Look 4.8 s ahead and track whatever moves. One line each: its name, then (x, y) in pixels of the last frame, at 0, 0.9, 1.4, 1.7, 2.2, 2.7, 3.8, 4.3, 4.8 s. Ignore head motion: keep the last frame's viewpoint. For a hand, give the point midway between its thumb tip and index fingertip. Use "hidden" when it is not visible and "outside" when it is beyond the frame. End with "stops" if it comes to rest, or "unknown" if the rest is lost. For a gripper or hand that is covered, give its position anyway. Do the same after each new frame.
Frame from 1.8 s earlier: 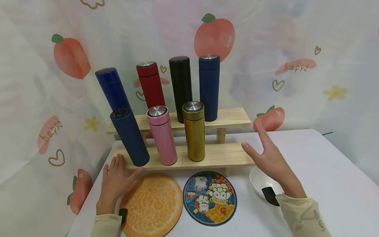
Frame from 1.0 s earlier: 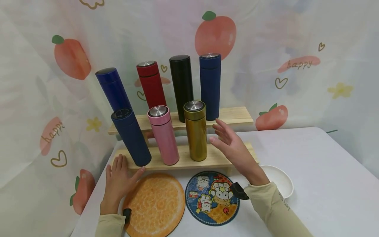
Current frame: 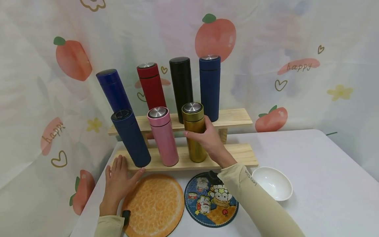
gold thermos: (195, 132) (219, 130) (244, 127) (258, 127) (277, 124) (275, 120) (261, 121) stops
right hand: (197, 124) (221, 120) (245, 116) (261, 114) (278, 113) (276, 109) (266, 113) (268, 114) (269, 111)

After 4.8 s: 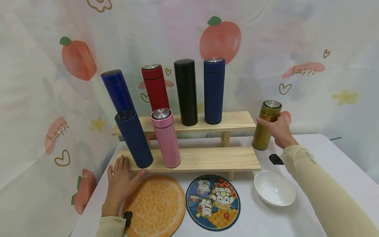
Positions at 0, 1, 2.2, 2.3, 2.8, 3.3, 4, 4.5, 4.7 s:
pink thermos: (166, 138) (166, 138) (166, 138) (166, 138) (166, 138) (166, 138) (171, 134) (189, 132) (197, 131)
right hand: (273, 115) (274, 101) (196, 122) (191, 122) (176, 127) (171, 134) (175, 132) (193, 130) (200, 130)

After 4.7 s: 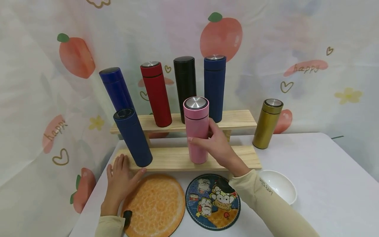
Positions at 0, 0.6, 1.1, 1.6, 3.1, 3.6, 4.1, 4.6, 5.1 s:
pink thermos: (197, 130) (221, 130) (246, 128) (273, 126) (294, 127) (291, 125) stops
right hand: (200, 129) (224, 128) (247, 126) (271, 122) (299, 121) (295, 121) (294, 121) (303, 109) (326, 94)

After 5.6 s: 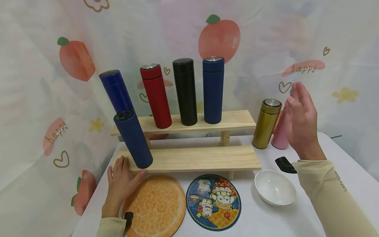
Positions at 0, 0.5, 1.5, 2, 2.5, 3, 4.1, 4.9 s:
navy thermos with dark lid top: (134, 139) (134, 139) (134, 139) (134, 139) (133, 139) (134, 139) (172, 131) (206, 132)
right hand: (300, 91) (252, 101) (166, 128) (149, 131) (139, 133) (140, 134) (177, 125) (211, 125)

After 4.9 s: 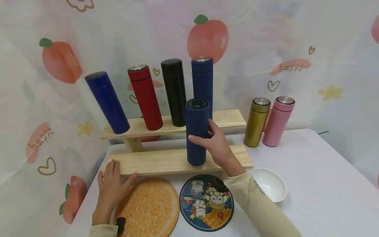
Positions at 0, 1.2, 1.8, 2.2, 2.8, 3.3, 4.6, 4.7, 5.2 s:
navy thermos with dark lid top: (197, 132) (255, 123) (277, 122) (293, 126) (309, 132) (309, 129) (300, 119) stops
right hand: (202, 126) (258, 114) (281, 115) (298, 118) (312, 125) (314, 122) (308, 116) (309, 118) (317, 105)

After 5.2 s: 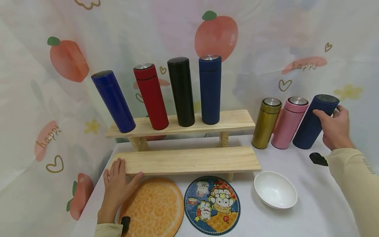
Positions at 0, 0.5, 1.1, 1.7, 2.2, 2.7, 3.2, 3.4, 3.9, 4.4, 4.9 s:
navy thermos with silver lid top: (210, 90) (210, 90) (210, 90) (210, 90) (210, 90) (211, 89) (210, 89) (211, 89) (213, 90) (227, 93) (246, 95)
right hand: (333, 106) (343, 94) (305, 92) (241, 99) (219, 99) (217, 99) (217, 99) (217, 99) (219, 100) (232, 103) (250, 105)

